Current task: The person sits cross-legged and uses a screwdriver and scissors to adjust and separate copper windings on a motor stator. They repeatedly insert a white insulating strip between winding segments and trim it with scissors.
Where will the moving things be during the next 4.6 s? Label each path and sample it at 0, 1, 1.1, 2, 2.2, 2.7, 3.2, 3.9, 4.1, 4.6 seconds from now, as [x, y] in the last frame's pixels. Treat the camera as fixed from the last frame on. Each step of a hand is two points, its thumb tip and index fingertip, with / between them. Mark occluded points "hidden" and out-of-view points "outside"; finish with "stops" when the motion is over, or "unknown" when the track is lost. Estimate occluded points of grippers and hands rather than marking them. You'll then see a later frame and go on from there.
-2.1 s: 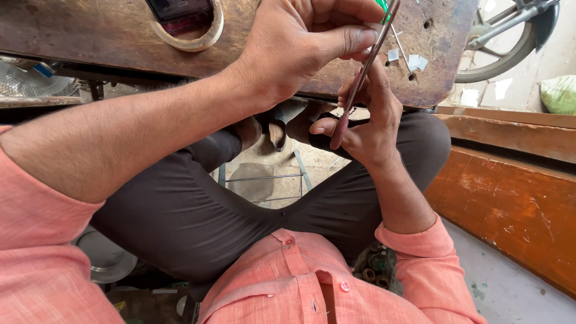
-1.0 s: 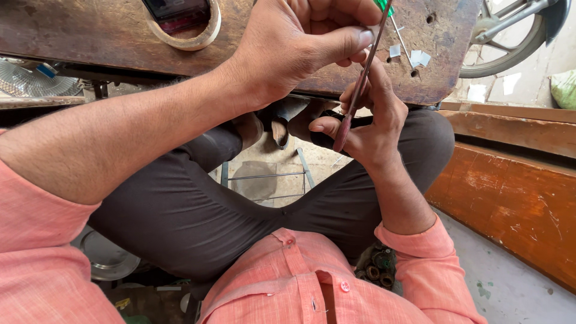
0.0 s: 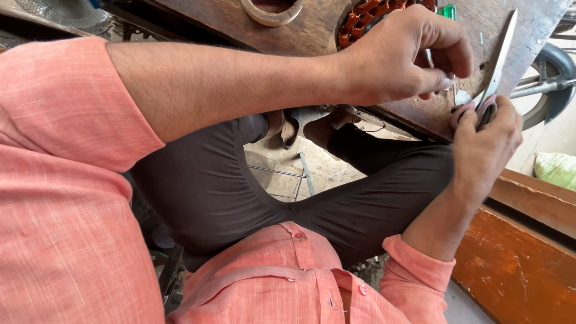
pink-handled scissors: [491, 90] [496, 77] stops
small white insulating piece: [450, 79] hidden hidden [448, 95] [450, 95] [460, 91] [456, 90] [457, 88] [456, 87] [443, 90]
left hand: [448, 79]/[458, 74] [447, 97]/[452, 92] [442, 101]/[448, 96] [447, 94]/[451, 91] [450, 96]/[453, 91] [455, 96]/[456, 87] [451, 97]/[452, 87] [451, 91]/[452, 84] [451, 90]/[450, 83] [441, 98]/[432, 81]
right hand: [476, 110]/[501, 94] [458, 101]/[465, 95] [457, 102]/[464, 95] [459, 102]/[459, 92] [462, 103]/[459, 94] [466, 97]/[465, 90] [454, 96]/[462, 81] [451, 97]/[459, 83] [451, 97]/[457, 81] [437, 92]/[448, 83]

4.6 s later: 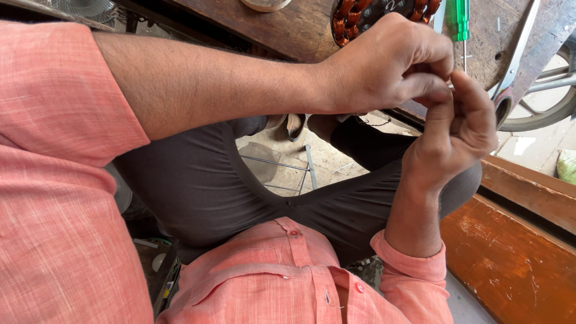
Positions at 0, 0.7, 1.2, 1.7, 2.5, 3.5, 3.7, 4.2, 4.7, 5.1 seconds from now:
motor stator with copper windings: [382, 11] [413, 59] [421, 69] [420, 69] [411, 69] stops
small white insulating piece: [451, 86] [425, 86] [417, 88] [417, 90] [419, 83] [421, 84] [422, 85] [422, 88] hidden hidden
left hand: [447, 95]/[438, 76] [378, 68]/[408, 48] [394, 87]/[422, 64] [389, 79]/[424, 68] [403, 86]/[395, 75] [407, 89]/[404, 81] [402, 89]/[398, 76] [407, 86]/[431, 69] [408, 86]/[424, 71] [414, 83]/[432, 69]
right hand: [445, 88]/[457, 78] [424, 91]/[436, 94] [413, 95]/[429, 94] [414, 96]/[427, 94] [415, 93]/[423, 88] [423, 112]/[423, 95] [419, 107]/[422, 90] [416, 95]/[439, 80] [417, 85]/[421, 85] [418, 88]/[425, 83]

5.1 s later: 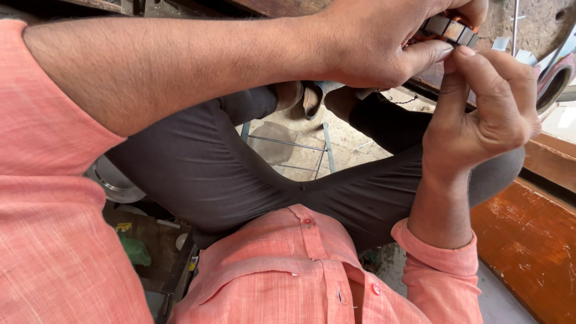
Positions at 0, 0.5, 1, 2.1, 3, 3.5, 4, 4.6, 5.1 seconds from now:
green-handled screwdriver: [516, 22] [516, 22] [516, 22] [516, 22] [516, 22] [516, 22] [516, 22] [552, 80] outside
motor stator with copper windings: [444, 30] [444, 33] [438, 43] [422, 59] [430, 61] [426, 57] [455, 41] [452, 29] [448, 38]
left hand: [446, 51]/[471, 30] [443, 60]/[465, 36] [435, 80]/[462, 39] [419, 95]/[437, 49] [429, 94]/[463, 50] [420, 94]/[448, 66] [447, 64]/[484, 17] [439, 54]/[480, 24] [424, 51]/[471, 28]
right hand: [451, 56]/[460, 50] [449, 57]/[459, 53] [455, 63]/[468, 59] [426, 80]/[454, 47] [444, 78]/[462, 39] [441, 75]/[455, 44] [544, 35]/[557, 5] [559, 73]/[539, 80] [481, 80]/[510, 78]

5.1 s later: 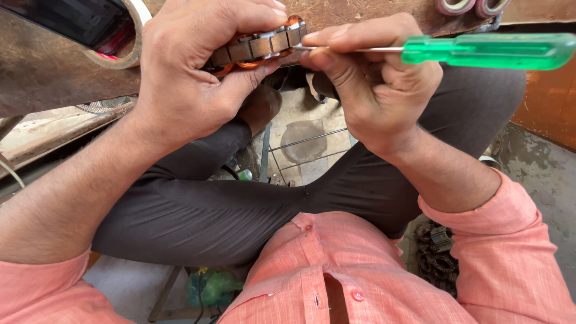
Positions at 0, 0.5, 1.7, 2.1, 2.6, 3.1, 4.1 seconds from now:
green-handled screwdriver: [432, 50] [434, 82] [423, 4] [430, 61] [428, 56] [312, 30] outside
motor stator with copper windings: [259, 46] [261, 51] [262, 65] [259, 65] [259, 65] [258, 59] [290, 37]
left hand: [257, 64]/[264, 31] [260, 68]/[271, 35] [271, 87]/[263, 11] [265, 85]/[263, 29] [262, 83]/[262, 16] [258, 82]/[238, 6] [283, 74]/[273, 27]
right hand: [322, 55]/[346, 39] [325, 70]/[344, 57] [316, 54]/[335, 38] [328, 61]/[346, 50] [327, 60]/[345, 50] [289, 72]/[296, 29] [309, 43]/[325, 4]

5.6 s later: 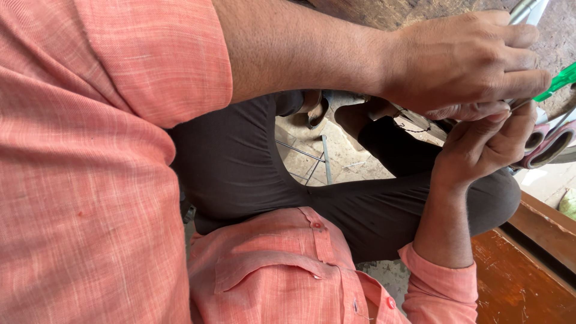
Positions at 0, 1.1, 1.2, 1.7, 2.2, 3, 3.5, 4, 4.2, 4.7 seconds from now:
green-handled screwdriver: [549, 88] outside outside outside outside outside outside outside outside [546, 194]
motor stator with copper windings: [508, 101] [528, 58] [519, 61] [491, 78] [485, 73] [478, 72] [469, 71] [459, 72] [454, 68] [470, 76]
small white insulating piece: [527, 103] [527, 103] [527, 103] [527, 103] [527, 103] [527, 103] [527, 103] [527, 103] [522, 103] [512, 102]
left hand: [501, 113]/[544, 80] [520, 49]/[557, 29] [514, 58]/[543, 32] [469, 93]/[519, 55] [463, 87]/[493, 70] [464, 86]/[497, 72] [449, 90]/[452, 65] [439, 80]/[443, 67] [441, 79]/[447, 66] [454, 82]/[486, 79]
right hand: [507, 112]/[498, 93] outside/[560, 97] outside/[558, 99] [560, 126]/outside [530, 116]/[566, 122] [531, 129]/[546, 136] [526, 129]/[542, 133] [525, 128]/[534, 132] [507, 126]/[523, 133] [488, 124]/[507, 132]

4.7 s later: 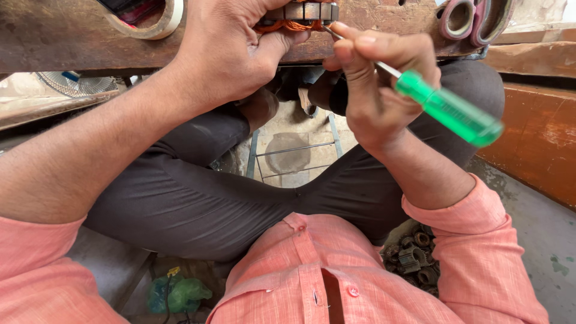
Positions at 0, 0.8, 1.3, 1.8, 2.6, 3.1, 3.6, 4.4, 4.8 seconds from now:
pink-handled scissors: [474, 18] [474, 18] [474, 18] outside [338, 2] outside [353, 5] outside outside
green-handled screwdriver: [416, 88] outside stops
motor stator with copper windings: [297, 14] [300, 6] outside stops
small white insulating piece: outside outside [378, 48] [373, 18] outside outside outside outside hidden
left hand: [294, 28]/[311, 5] [305, 24]/outside [346, 52]/[349, 23] outside outside outside outside outside [383, 8]/outside
right hand: [348, 43]/[372, 37] outside [396, 24]/[386, 30] outside [305, 110]/[351, 1] [303, 115]/outside [308, 111]/outside [422, 12]/outside outside

